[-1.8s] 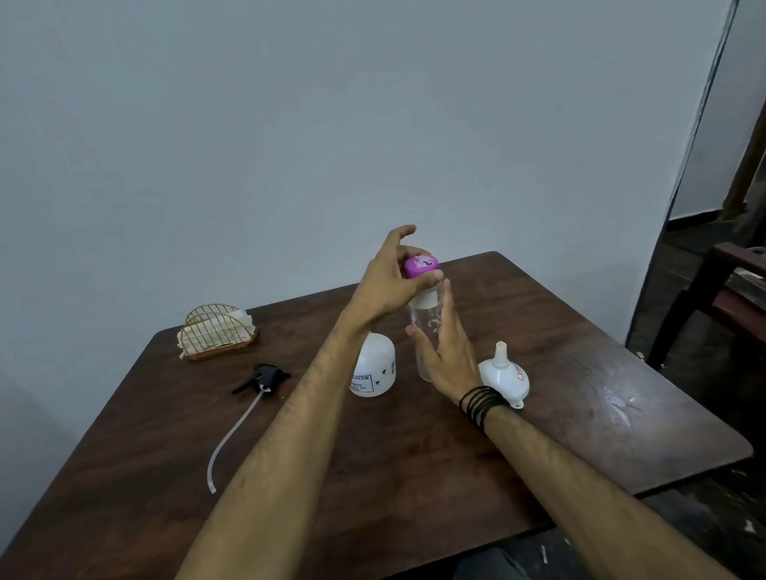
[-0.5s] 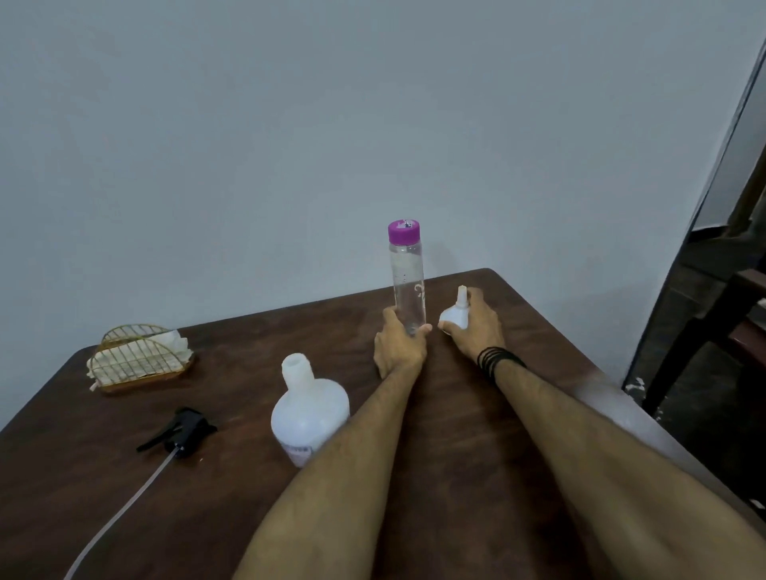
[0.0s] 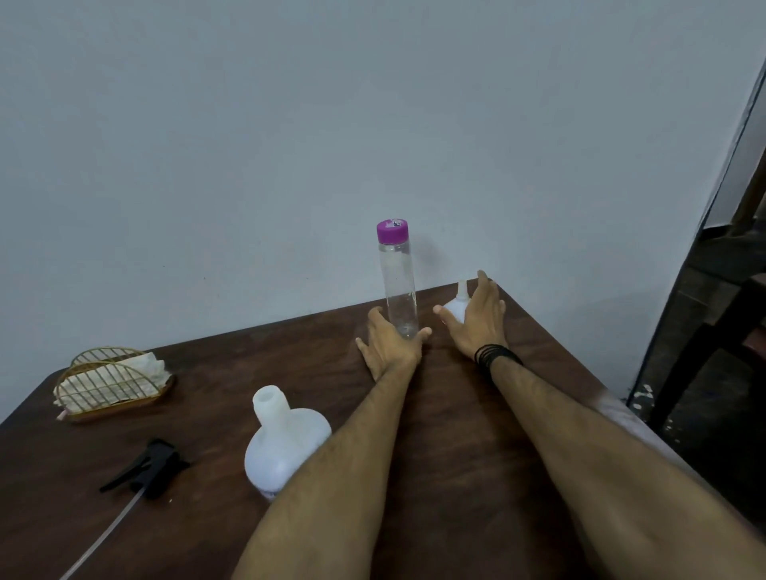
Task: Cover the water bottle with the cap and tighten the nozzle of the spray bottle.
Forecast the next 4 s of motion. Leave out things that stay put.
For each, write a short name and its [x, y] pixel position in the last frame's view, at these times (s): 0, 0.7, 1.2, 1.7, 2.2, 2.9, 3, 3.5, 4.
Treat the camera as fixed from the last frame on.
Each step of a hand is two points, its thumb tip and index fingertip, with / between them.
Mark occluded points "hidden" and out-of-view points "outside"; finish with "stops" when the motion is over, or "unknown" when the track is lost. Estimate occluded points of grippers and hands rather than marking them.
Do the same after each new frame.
white spray bottle body: [285, 447] [285, 447] [285, 447] [259, 473] [253, 474] [243, 488] stops
black trigger spray nozzle with tube: [153, 469] [153, 469] [153, 469] [153, 469] [163, 457] [109, 191] [99, 168] [113, 166] [186, 254]
left hand: [428, 327]/[380, 312] [415, 353]/[412, 341] [233, 323]/[240, 329] [212, 349]/[210, 359] [171, 480]/[125, 474] [84, 235]/[123, 244] [72, 217]/[116, 226] [88, 212]/[129, 224] [174, 297]/[188, 300]
right hand: [436, 311]/[479, 277] [405, 368]/[408, 348] [263, 414]/[263, 395] [226, 466]/[257, 437] [228, 464]/[265, 427] [173, 392]/[203, 361] [180, 392]/[192, 358] [240, 367]/[232, 335] [234, 401]/[233, 388]

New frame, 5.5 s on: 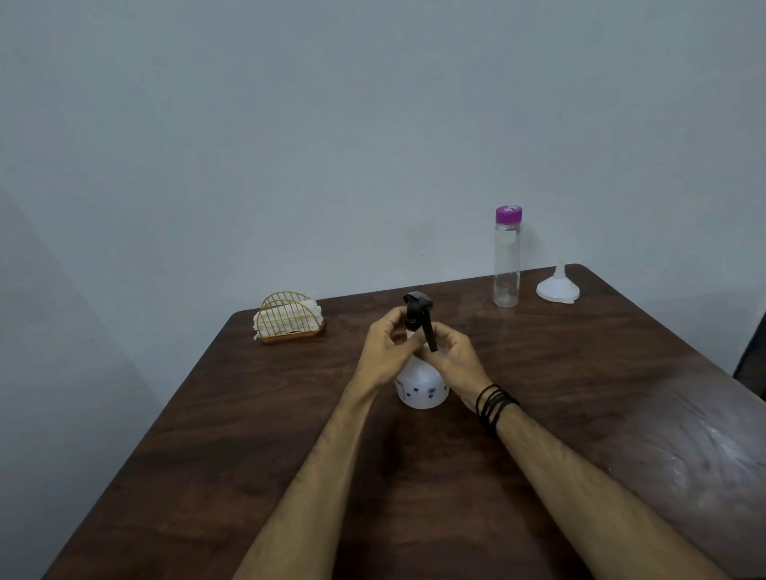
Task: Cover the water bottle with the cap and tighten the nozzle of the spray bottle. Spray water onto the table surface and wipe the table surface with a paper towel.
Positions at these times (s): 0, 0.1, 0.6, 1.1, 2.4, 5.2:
white spray bottle body: [421, 379] [421, 380] [418, 371] [428, 382] [450, 396] [297, 407]
black trigger spray nozzle with tube: [418, 311] [418, 309] [417, 307] [430, 310] [444, 311] [246, 326]
left hand: [420, 326]/[425, 315] [423, 326]/[426, 316] [419, 319]/[414, 310] [429, 323]/[423, 327] [472, 387]/[442, 350] [299, 367]/[282, 371]
right hand: [408, 343]/[411, 333] [408, 345]/[417, 334] [394, 360]/[410, 334] [412, 364]/[407, 350] [414, 347]/[437, 298] [275, 372]/[278, 359]

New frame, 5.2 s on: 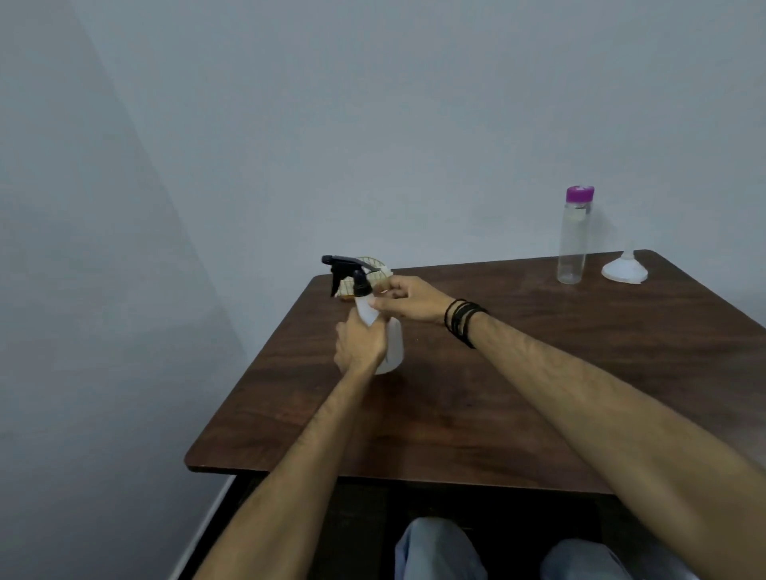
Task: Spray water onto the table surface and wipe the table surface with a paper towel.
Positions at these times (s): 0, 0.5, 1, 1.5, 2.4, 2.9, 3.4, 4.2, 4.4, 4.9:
white spray bottle body: [382, 341] [322, 347] [314, 352] stops
black trigger spray nozzle with tube: [349, 270] [286, 296] stops
white paper towel: hidden hidden hidden hidden hidden [382, 264] [382, 261] [383, 262] [379, 258] [402, 231]
left hand: [388, 307]/[370, 312] [324, 323]/[285, 333] [396, 329]/[377, 311] [384, 305]/[364, 299] stops
right hand: [371, 306]/[371, 299] [383, 323]/[387, 314] [405, 299]/[409, 294] [394, 261]/[392, 259] [388, 260]/[386, 261] [389, 255]/[386, 258] [387, 250]/[387, 248] [391, 265]/[389, 251] [390, 250]/[387, 233] [395, 202]/[396, 183]

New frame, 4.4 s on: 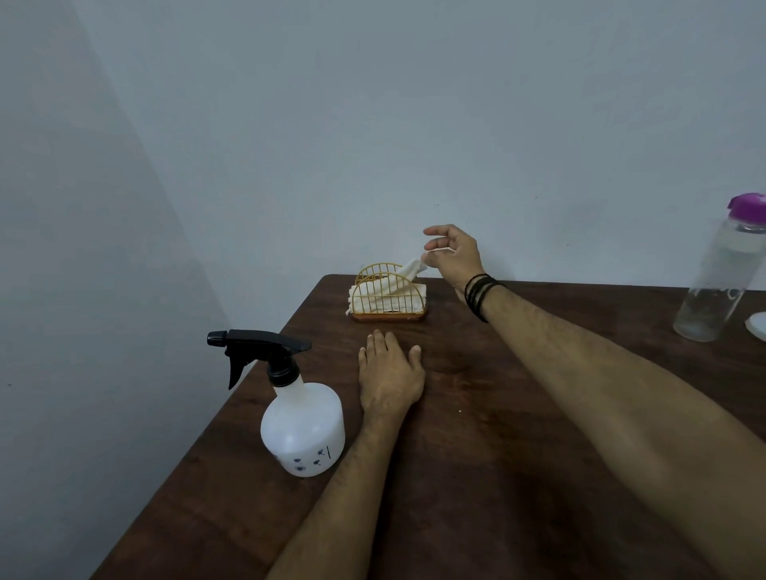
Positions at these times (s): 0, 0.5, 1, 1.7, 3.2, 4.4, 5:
white paper towel: [410, 270] [451, 240] [478, 317] [505, 365] [488, 401] [522, 384] [442, 384]
left hand: [414, 345]/[386, 330] [417, 343]/[386, 327] [471, 295]/[468, 291] [498, 333]/[493, 348] [440, 408]/[433, 376] [443, 399]/[431, 366] [440, 399]/[426, 365]
right hand: [427, 261]/[426, 236] [446, 194]/[450, 164] [471, 253]/[451, 221] [500, 328]/[509, 335] [469, 424]/[475, 403] [517, 400]/[499, 394] [451, 393]/[434, 366]

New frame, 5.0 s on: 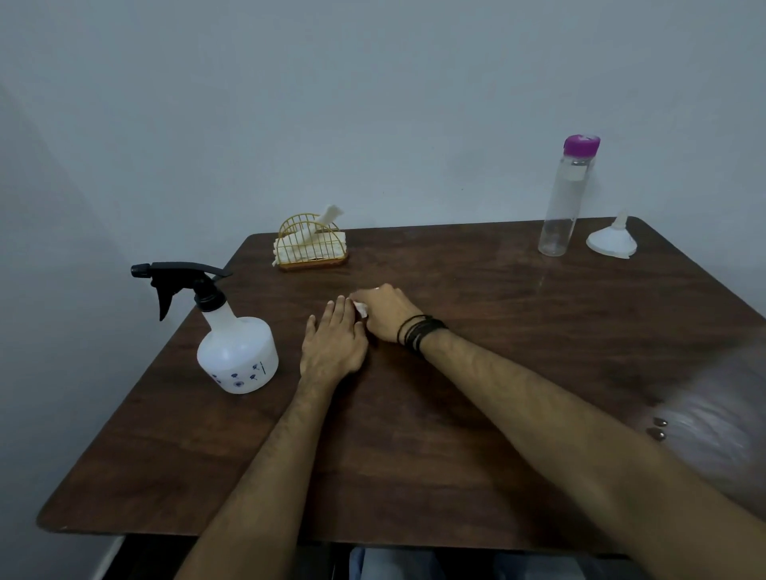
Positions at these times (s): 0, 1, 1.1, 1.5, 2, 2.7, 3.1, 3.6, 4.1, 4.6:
white paper towel: [360, 310] [402, 351] [400, 348] [425, 311] [388, 299] [407, 338] [395, 360] [380, 331] [447, 287] [390, 371]
right hand: [368, 315]/[353, 296] [419, 363]/[390, 361] [405, 340]/[388, 335] [429, 311]/[434, 316] [398, 298]/[391, 295] [406, 326]/[399, 326] [391, 363]/[394, 366] [384, 328]/[380, 328] [457, 289]/[446, 283] [392, 368]/[389, 368]

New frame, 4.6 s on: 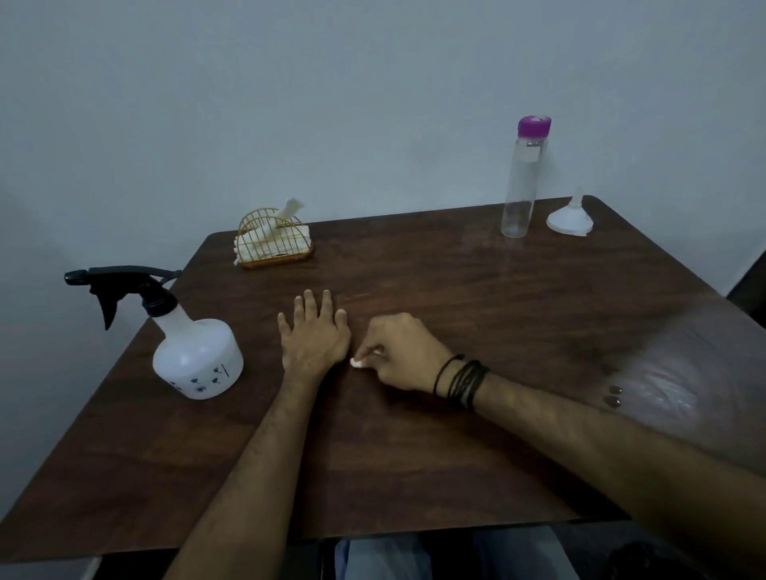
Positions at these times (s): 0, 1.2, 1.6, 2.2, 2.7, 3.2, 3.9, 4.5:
white paper towel: [358, 362] [445, 278] [418, 323] [575, 311] [527, 337] [444, 319] outside outside
left hand: [340, 310]/[323, 289] [339, 310]/[314, 293] [369, 316]/[343, 296] [432, 320]/[404, 296] [435, 320]/[405, 297] [427, 321]/[407, 295] [699, 399]/[651, 361] outside
right hand: [359, 359]/[357, 359] [450, 281]/[441, 279] [423, 323]/[417, 321] [578, 313]/[568, 311] [525, 336]/[523, 333] [437, 313]/[435, 307] outside/[738, 319] outside

